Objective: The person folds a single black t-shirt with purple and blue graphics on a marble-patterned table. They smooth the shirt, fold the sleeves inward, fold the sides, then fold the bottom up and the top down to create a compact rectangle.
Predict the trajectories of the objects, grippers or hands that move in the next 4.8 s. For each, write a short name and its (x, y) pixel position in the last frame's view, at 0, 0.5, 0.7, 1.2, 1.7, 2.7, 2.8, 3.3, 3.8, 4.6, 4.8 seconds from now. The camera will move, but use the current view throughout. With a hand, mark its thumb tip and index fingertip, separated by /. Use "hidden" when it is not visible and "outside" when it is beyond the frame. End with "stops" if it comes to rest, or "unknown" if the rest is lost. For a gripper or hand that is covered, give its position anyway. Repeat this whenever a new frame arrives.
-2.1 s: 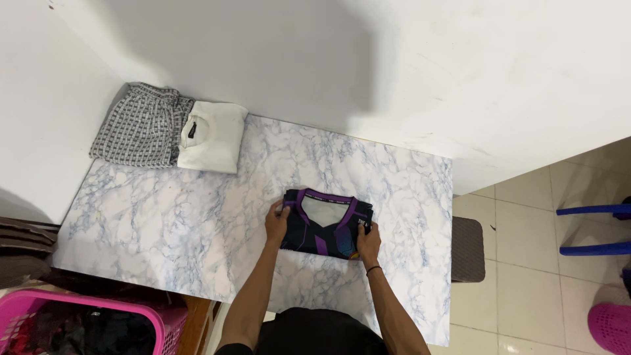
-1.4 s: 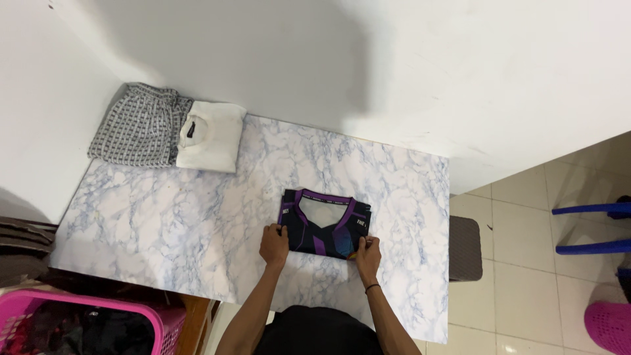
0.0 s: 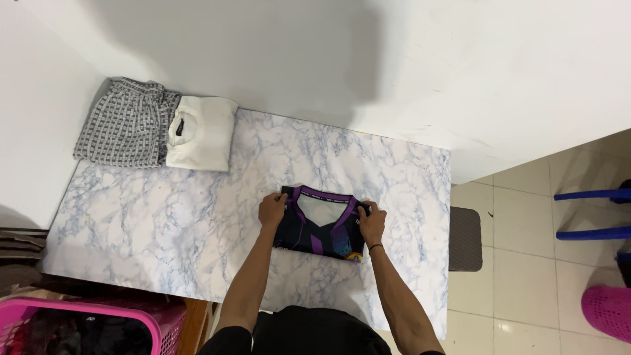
left hand: (286, 194)/(282, 195) (284, 188)/(281, 192) (282, 195)/(276, 193) (277, 208)/(275, 209) (282, 230)/(276, 229) (310, 238)/(292, 217) (306, 237)/(290, 218) (305, 210)/(291, 189) (291, 216)/(278, 205) (284, 221)/(278, 220) (282, 221)/(278, 220)
right hand: (359, 206)/(366, 201) (361, 202)/(370, 199) (355, 212)/(370, 206) (337, 226)/(350, 213) (336, 244)/(352, 224) (339, 238)/(355, 220) (341, 237)/(357, 219) (339, 212)/(357, 196) (353, 218)/(367, 210) (364, 226)/(366, 230) (363, 226)/(364, 232)

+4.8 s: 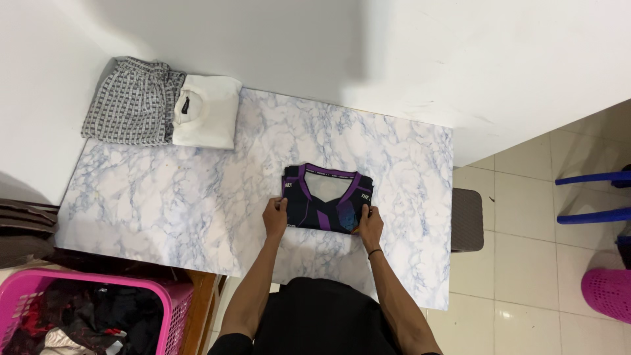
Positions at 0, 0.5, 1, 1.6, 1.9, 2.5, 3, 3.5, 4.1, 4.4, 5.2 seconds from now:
left hand: (285, 200)/(281, 200) (285, 201)/(279, 195) (290, 196)/(285, 197) (291, 200)/(283, 198) (289, 202)/(283, 200) (292, 205)/(284, 203) (285, 203)/(282, 209) (285, 208)/(282, 210) (288, 192)/(285, 195) (291, 183)/(285, 185) (305, 185)/(299, 177)
right hand: (365, 205)/(366, 212) (364, 206)/(366, 210) (364, 205)/(370, 203) (360, 207)/(366, 209) (361, 205)/(365, 213) (357, 215)/(363, 216) (368, 209)/(371, 214) (367, 209)/(372, 212) (366, 208)/(372, 210) (366, 193)/(371, 198) (345, 190)/(355, 186)

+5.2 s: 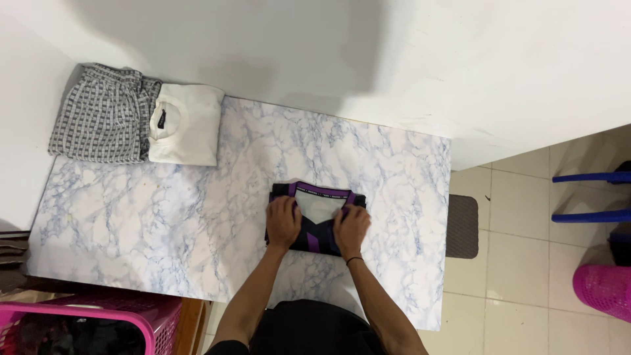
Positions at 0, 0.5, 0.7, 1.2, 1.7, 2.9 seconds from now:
left hand: (297, 206)/(291, 198) (306, 218)/(293, 198) (303, 218)/(288, 198) (302, 222)/(289, 200) (305, 240)/(294, 217) (280, 239)/(273, 238)
right hand: (339, 210)/(350, 206) (336, 214)/(357, 200) (337, 215)/(358, 200) (335, 221)/(353, 203) (330, 237)/(350, 217) (327, 251)/(344, 229)

